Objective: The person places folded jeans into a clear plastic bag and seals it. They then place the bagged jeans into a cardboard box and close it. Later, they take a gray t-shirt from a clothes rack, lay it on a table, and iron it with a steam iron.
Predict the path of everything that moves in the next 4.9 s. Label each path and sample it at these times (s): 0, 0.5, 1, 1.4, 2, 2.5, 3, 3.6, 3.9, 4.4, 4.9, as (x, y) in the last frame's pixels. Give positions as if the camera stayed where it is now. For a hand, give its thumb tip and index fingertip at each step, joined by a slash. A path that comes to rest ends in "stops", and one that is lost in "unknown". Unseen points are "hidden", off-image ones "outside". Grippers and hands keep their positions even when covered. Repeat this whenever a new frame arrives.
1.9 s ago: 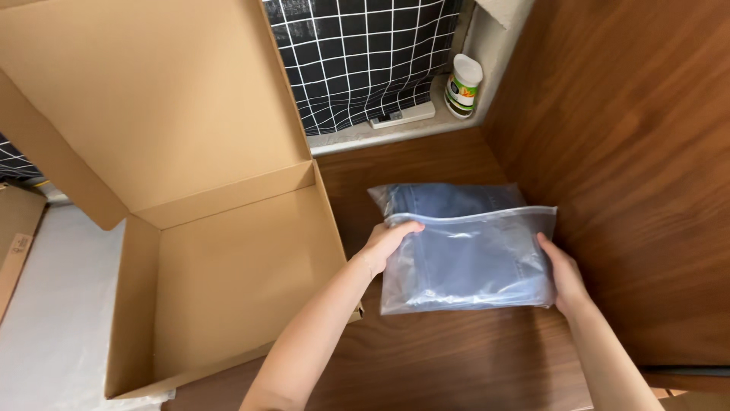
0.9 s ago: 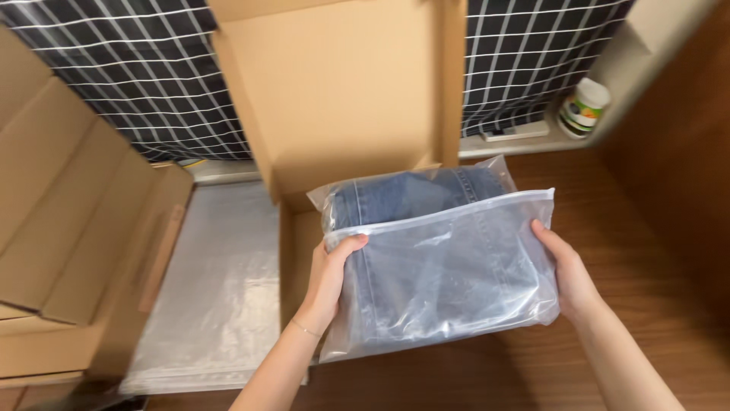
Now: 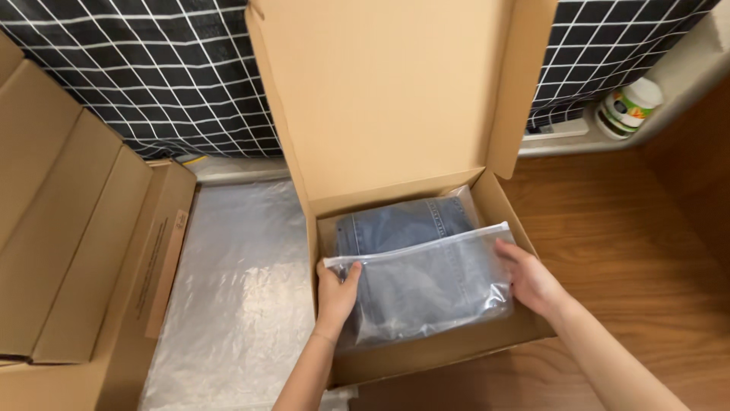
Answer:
cardboard mailer box with hinged lid: (405, 200) (405, 200) (417, 210) (443, 248) (459, 312) (463, 341) (444, 315) (447, 317) (462, 329) (524, 319) (653, 329)
left hand: (360, 262)/(328, 254) (337, 209)/(318, 183) (315, 211)/(302, 190) (314, 253)/(319, 249) (327, 369)/(341, 363) (311, 375)/(340, 352) (323, 378)/(326, 392) (333, 366)/(334, 392) (320, 371)/(345, 367) (362, 371)/(352, 317) (435, 301)/(406, 239)
right hand: (498, 242)/(488, 252) (508, 175)/(517, 154) (518, 176)/(517, 167) (563, 230)/(546, 224) (622, 258)/(570, 284) (602, 310)/(578, 314) (563, 333)/(554, 342) (561, 297)/(533, 317) (574, 296)/(529, 308) (648, 277)/(615, 313) outside/(705, 301)

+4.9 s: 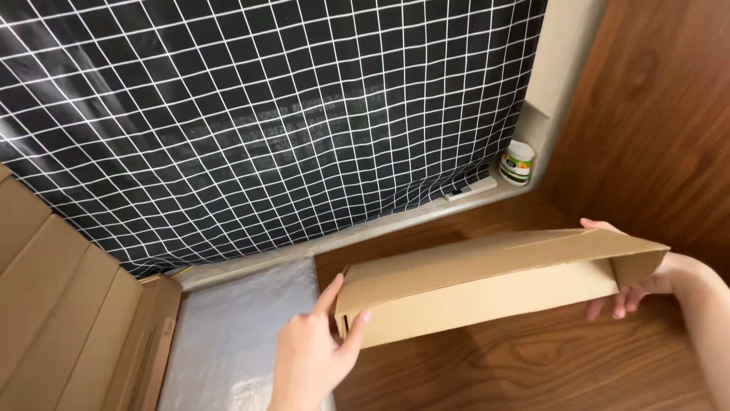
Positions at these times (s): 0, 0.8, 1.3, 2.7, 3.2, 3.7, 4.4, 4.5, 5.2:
cardboard mailer box with hinged lid: (479, 285) (439, 208) (425, 197) (430, 207) (439, 215) (459, 259) (489, 313) (485, 315) (483, 312)
left hand: (366, 315)/(343, 277) (333, 205)/(330, 193) (329, 189)/(331, 184) (330, 172)/(347, 172) (334, 211)/(344, 204) (334, 264)/(328, 242) (394, 355)/(379, 335) (393, 355)/(378, 336) (386, 358)/(376, 339)
right hand: (583, 219)/(580, 282) (578, 126)/(535, 161) (550, 93)/(509, 113) (530, 128)/(506, 127) (558, 172)/(536, 144) (600, 253)/(572, 207) (619, 362)/(602, 353) (618, 361)/(603, 352) (613, 359)/(592, 335)

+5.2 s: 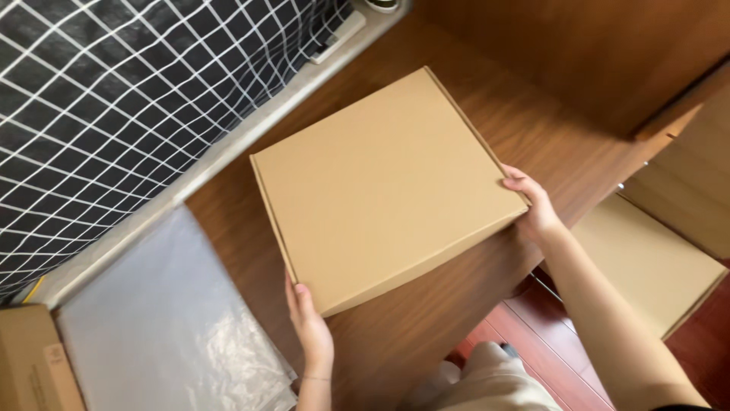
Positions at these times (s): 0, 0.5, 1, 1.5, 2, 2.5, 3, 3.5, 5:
cardboard mailer box with hinged lid: (382, 192) (428, 205) (511, 227) (599, 253) outside outside (689, 296) (667, 267) (657, 254)
left hand: (298, 286)/(287, 267) (337, 300)/(348, 300) (414, 324)/(405, 309) (497, 318)/(486, 296) (648, 297)/(604, 261) (643, 271)/(613, 262) (611, 237)/(599, 242) (590, 227)/(581, 226) (646, 223)/(647, 226)
right hand: (508, 184)/(489, 166) (573, 222)/(553, 198) (683, 263)/(643, 225) outside/(721, 290) outside outside outside outside outside

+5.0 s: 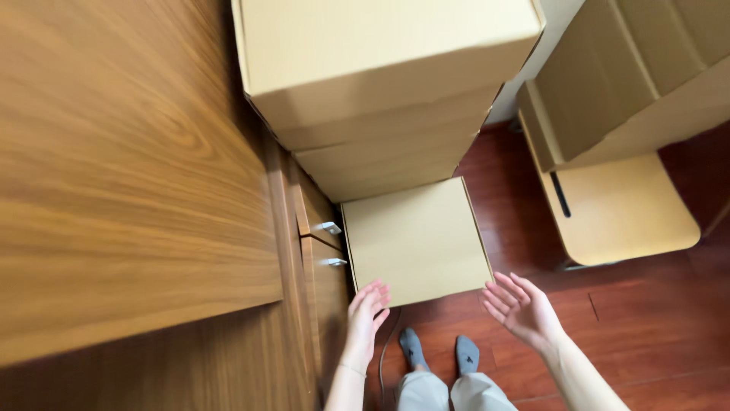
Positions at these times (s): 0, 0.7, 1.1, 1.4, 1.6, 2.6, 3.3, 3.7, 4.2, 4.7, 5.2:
left hand: (375, 291)/(381, 282) (323, 310)/(326, 292) (333, 314)/(329, 295) (351, 331)/(342, 311) (359, 374)/(345, 351) outside outside outside outside outside unknown
right hand: (512, 277)/(496, 275) (541, 250)/(526, 243) (533, 216)/(517, 214) (524, 173)/(508, 179) (502, 181)/(490, 187) (376, 351)/(370, 349) outside outside outside outside unknown

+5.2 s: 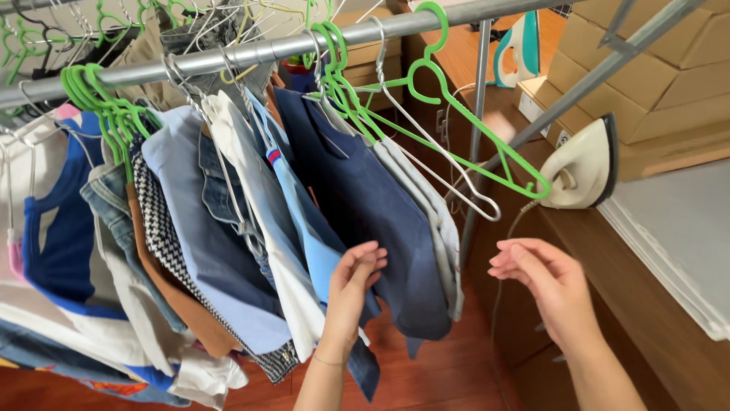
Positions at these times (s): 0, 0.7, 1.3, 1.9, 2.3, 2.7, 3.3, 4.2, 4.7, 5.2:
gray printed t-shirt: (439, 223) (439, 223) (437, 229) (463, 301) (460, 314) (456, 350) (458, 376) (415, 324) (383, 310) (385, 318)
green plastic hanger: (365, 123) (365, 123) (377, 124) (402, 196) (407, 207) (417, 235) (448, 272) (427, 177) (389, 132) (389, 146)
left hand: (369, 255)/(377, 245) (345, 189)/(350, 177) (347, 173)/(351, 158) (432, 238)/(424, 229) (434, 274)/(424, 253) (441, 315)/(423, 319) (455, 349)/(424, 358) (398, 278)/(381, 307) (342, 253)/(340, 281) (363, 258)/(343, 287)
right hand: (517, 252)/(499, 248) (369, 129)/(366, 125) (372, 124)/(372, 135) (405, 203)/(421, 219) (403, 211)/(408, 226) (409, 235)/(407, 248) (408, 253)/(412, 260) (399, 141)/(398, 166) (368, 99)/(369, 120) (400, 155)/(406, 145)

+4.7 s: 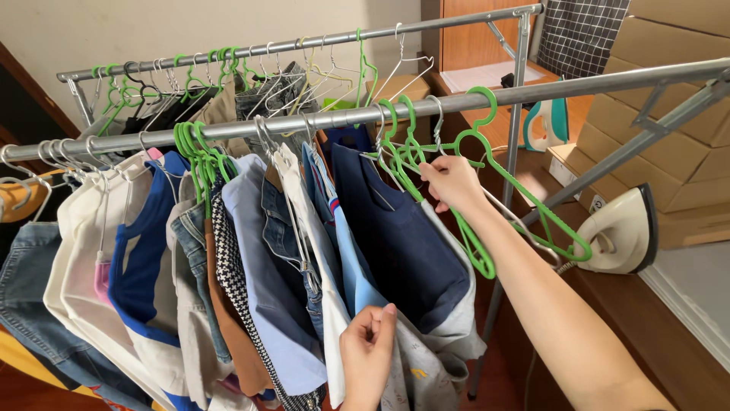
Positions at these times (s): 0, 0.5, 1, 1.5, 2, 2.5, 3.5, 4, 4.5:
gray printed t-shirt: (422, 371) (423, 377) (474, 410) outside outside outside outside outside outside
left hand: (391, 307)/(387, 336) (412, 314)/(392, 342) (482, 367)/(481, 376) (543, 398)/outside outside outside outside (611, 388)/(642, 394) (677, 375)/(669, 372)
right hand: (423, 165)/(422, 183) (451, 217)/(455, 208) outside/(510, 401) outside outside outside outside unknown

